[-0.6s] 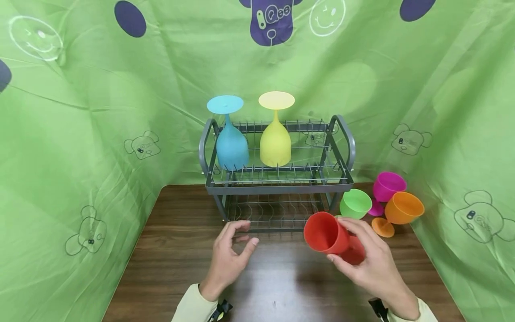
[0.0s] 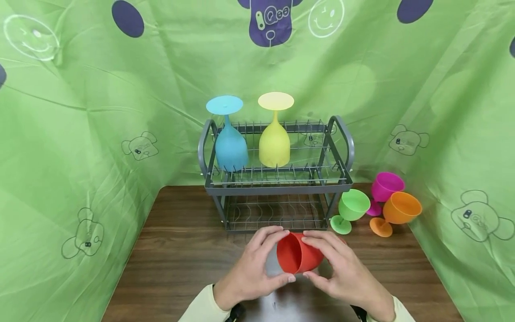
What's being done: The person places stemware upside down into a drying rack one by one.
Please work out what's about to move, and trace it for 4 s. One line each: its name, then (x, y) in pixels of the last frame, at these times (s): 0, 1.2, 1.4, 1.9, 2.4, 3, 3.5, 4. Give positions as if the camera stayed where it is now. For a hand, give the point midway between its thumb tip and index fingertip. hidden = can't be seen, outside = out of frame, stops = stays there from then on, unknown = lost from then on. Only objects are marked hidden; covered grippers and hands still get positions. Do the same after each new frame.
red plastic goblet: (303, 253) (295, 252) (293, 248) (295, 242) (291, 242) (296, 245) (302, 237) (324, 205)
left hand: (292, 257) (282, 258) (276, 253) (269, 252) (260, 251) (267, 249) (263, 243) (234, 220)
right hand: (303, 261) (292, 261) (296, 261) (312, 258) (303, 248) (303, 246) (309, 240) (330, 209)

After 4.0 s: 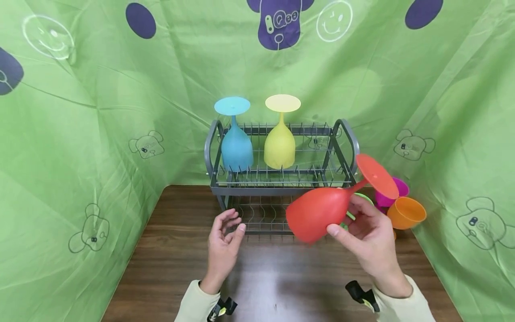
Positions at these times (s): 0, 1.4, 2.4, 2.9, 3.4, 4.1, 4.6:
red plastic goblet: (329, 207) (331, 126) (321, 138) stops
left hand: (238, 220) (222, 206) stops
right hand: (335, 211) (332, 123) (325, 137) (326, 137) (331, 135) (381, 166) (376, 201)

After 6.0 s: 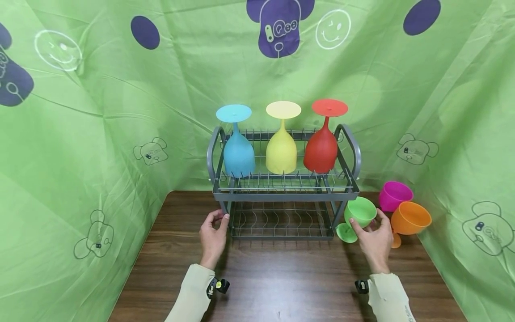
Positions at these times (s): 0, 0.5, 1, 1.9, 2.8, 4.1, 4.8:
green plastic goblet: (358, 216) (363, 217) (366, 220) (351, 233) (316, 253) (294, 257) (296, 253)
left hand: (224, 214) (224, 215) (223, 215) (225, 219) (270, 243) (288, 259) (279, 254)
right hand: (366, 215) (371, 217) (374, 221) (360, 230) (315, 250) (290, 263) (297, 256)

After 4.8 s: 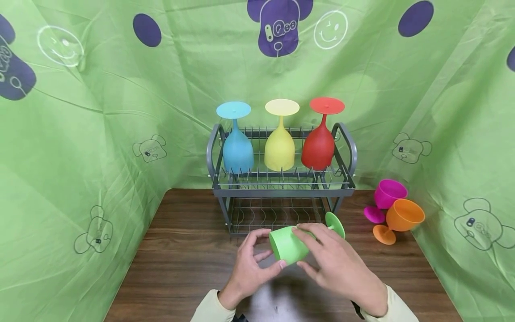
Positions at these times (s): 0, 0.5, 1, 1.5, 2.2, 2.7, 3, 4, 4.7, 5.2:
green plastic goblet: (295, 242) (290, 231) (289, 235) (293, 241) (284, 232) (269, 229) (261, 225) (252, 210) (246, 209) (244, 211)
left hand: (277, 248) (266, 242) (265, 246) (267, 248) (242, 230) (222, 215) stops
right hand: (294, 250) (303, 242) (303, 238) (301, 242) (289, 234) (272, 229) (262, 225) (253, 208) (245, 209) (243, 210)

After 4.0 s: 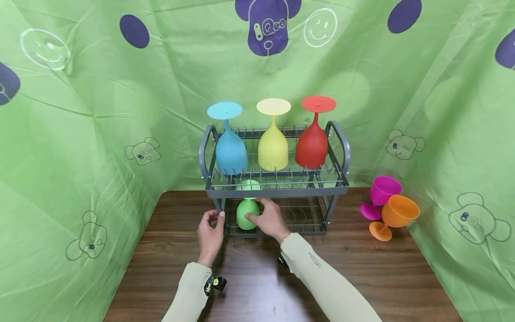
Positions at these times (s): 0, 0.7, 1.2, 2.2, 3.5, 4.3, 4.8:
right hand: (248, 209) (241, 209) (238, 211) (268, 216) (402, 219) (408, 216) (404, 214)

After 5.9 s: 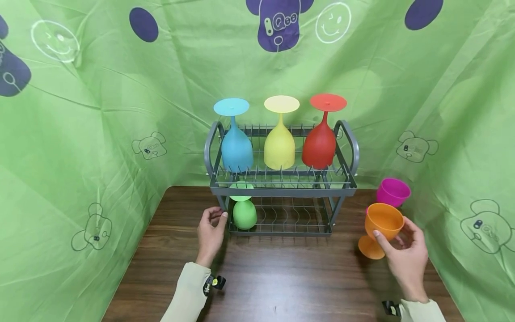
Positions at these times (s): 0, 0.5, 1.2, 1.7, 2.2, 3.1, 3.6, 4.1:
orange plastic goblet: (381, 226) (351, 233) (305, 246) (292, 256) (287, 258) (289, 244) (293, 240) (298, 244)
left hand: (220, 212) (234, 232) (271, 250) (275, 256) (275, 259) (267, 250) stops
right hand: (392, 226) (356, 232) (304, 250) (283, 263) (275, 265) (294, 250) (306, 247) (305, 246)

